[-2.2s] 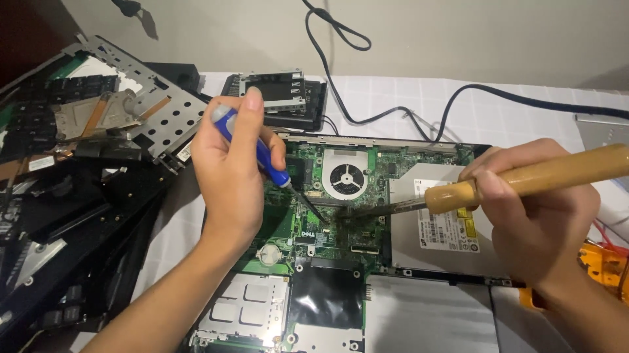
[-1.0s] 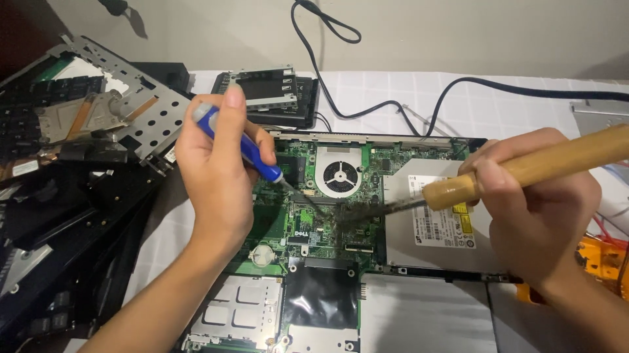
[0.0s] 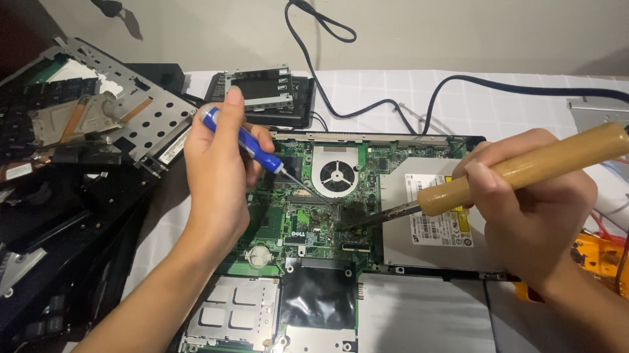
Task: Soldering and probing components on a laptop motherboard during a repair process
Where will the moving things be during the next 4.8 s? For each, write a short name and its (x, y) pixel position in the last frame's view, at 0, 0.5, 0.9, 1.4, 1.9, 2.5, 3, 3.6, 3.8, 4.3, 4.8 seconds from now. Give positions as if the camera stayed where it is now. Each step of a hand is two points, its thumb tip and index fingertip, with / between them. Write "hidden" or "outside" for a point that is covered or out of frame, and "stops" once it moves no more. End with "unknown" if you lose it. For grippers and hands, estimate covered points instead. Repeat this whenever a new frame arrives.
blue and gray screwdriver: (262, 157) (267, 158) (265, 156) (263, 152) (277, 117) (279, 123) (230, 127) (259, 123) (261, 123) (253, 125) (264, 123)
soldering iron with wooden handle: (462, 192) (463, 191) (464, 191) (464, 192) (463, 193) (464, 187) (461, 174) (456, 178) (455, 178) (451, 175) (449, 178)
left hand: (234, 91)/(235, 123) (245, 93)/(244, 122) (237, 95)/(241, 122) (224, 91)/(232, 118) (259, 103)/(264, 108) (270, 106)/(262, 115) (179, 86)/(197, 101) (225, 89)/(232, 107) (233, 93)/(237, 106) (214, 88)/(228, 105) (245, 94)/(245, 108)
right hand: (481, 165)/(478, 202) (483, 163)/(475, 199) (483, 163)/(480, 200) (482, 166)/(476, 200) (476, 166)/(477, 205) (484, 163)/(468, 197) (482, 150)/(466, 177) (474, 152)/(462, 190) (473, 154)/(461, 191) (468, 154)/(458, 188) (463, 159)/(455, 189)

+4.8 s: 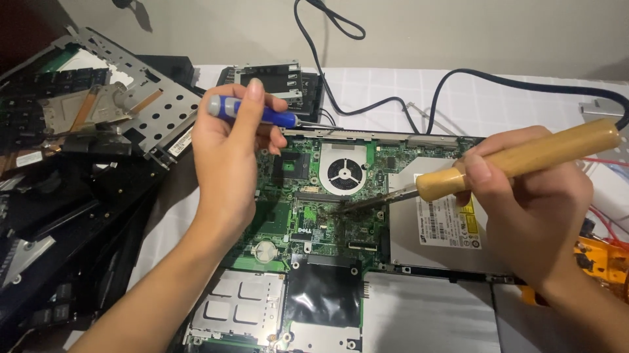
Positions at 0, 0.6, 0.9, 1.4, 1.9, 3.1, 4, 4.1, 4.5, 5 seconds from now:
blue and gray screwdriver: (274, 117) (261, 122) (252, 152) (253, 158) (251, 154) (310, 119) (307, 114) (307, 111) (310, 112) (309, 118)
soldering iron with wooden handle: (459, 177) (456, 176) (452, 175) (449, 177) (453, 176) (518, 101) (523, 89) (522, 86) (526, 93) (523, 97)
left hand: (256, 87)/(255, 101) (225, 79)/(238, 104) (213, 77)/(226, 115) (227, 83)/(230, 113) (220, 82)/(225, 105) (291, 96)/(301, 104) (281, 96)/(295, 108) (282, 93)/(294, 104) (284, 94)/(297, 106) (283, 99)/(298, 110)
right hand: (475, 159)/(465, 189) (471, 158)/(463, 186) (468, 157)/(461, 173) (461, 160)/(455, 184) (469, 156)/(455, 186) (543, 73)/(532, 89) (547, 62)/(530, 82) (546, 57)/(531, 81) (550, 66)/(533, 87) (545, 71)/(534, 90)

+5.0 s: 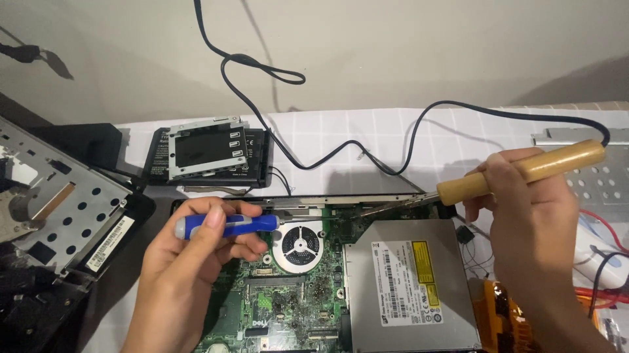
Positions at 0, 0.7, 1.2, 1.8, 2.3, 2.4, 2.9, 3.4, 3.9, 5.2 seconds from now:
soldering iron with wooden handle: (476, 184) (479, 183) (489, 182) (484, 183) (489, 183) (492, 181) (491, 182) (485, 183) (475, 183) (474, 184)
right hand: (495, 160)/(486, 176) (499, 160)/(486, 173) (507, 157)/(498, 171) (504, 159)/(493, 175) (509, 158)/(502, 169) (511, 160)/(502, 171) (513, 159)/(503, 170) (505, 158)/(496, 172) (494, 160)/(485, 175) (493, 161)/(484, 174)

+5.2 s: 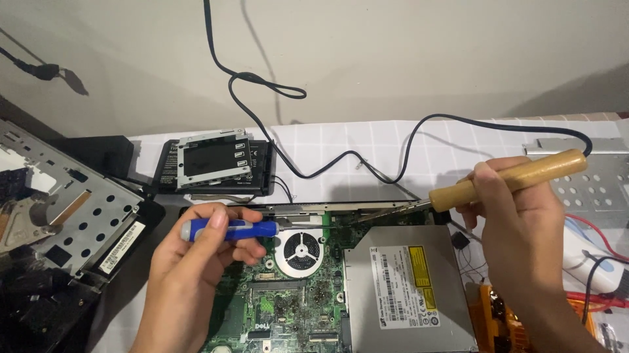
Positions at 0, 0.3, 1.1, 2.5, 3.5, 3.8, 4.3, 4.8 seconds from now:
soldering iron with wooden handle: (466, 191) (464, 192) (458, 194) (462, 194) (462, 217) stops
right hand: (483, 169)/(475, 182) (481, 169)/(472, 184) (473, 173)/(463, 189) (479, 171)/(474, 188) (480, 198)/(474, 204) stops

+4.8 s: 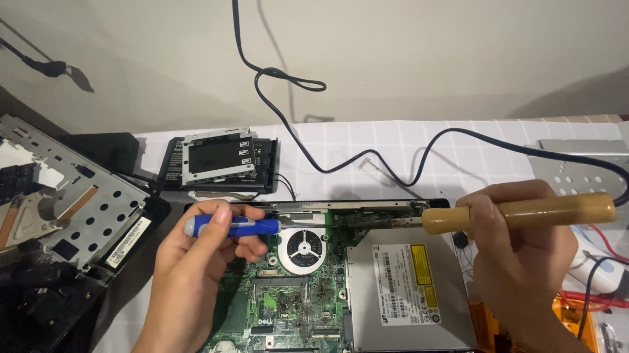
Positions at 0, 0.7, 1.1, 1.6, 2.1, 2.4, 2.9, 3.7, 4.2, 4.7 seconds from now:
soldering iron with wooden handle: (464, 218) (457, 218) (457, 218) (457, 218) (459, 218) (460, 217) (461, 219) (466, 199) (466, 202) (462, 194)
right hand: (483, 200)/(479, 205) (475, 198)/(470, 203) (475, 199)/(471, 203) (474, 199)/(473, 202) (478, 198)/(478, 201) (479, 199)/(480, 201) (480, 199)/(479, 200) (487, 172)/(474, 195) (485, 176)/(477, 188) (479, 168)/(469, 198)

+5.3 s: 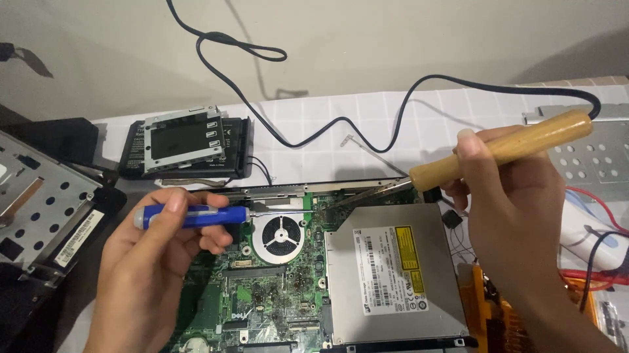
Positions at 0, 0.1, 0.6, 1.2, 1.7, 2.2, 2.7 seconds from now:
soldering iron with wooden handle: (451, 169) (452, 169) (475, 166) (468, 170) stops
right hand: (468, 136)/(455, 171) (468, 137)/(459, 165) (497, 133)/(486, 158) (489, 137)/(476, 166) (489, 138)/(476, 164) (486, 138)/(474, 166) (485, 143)/(475, 167)

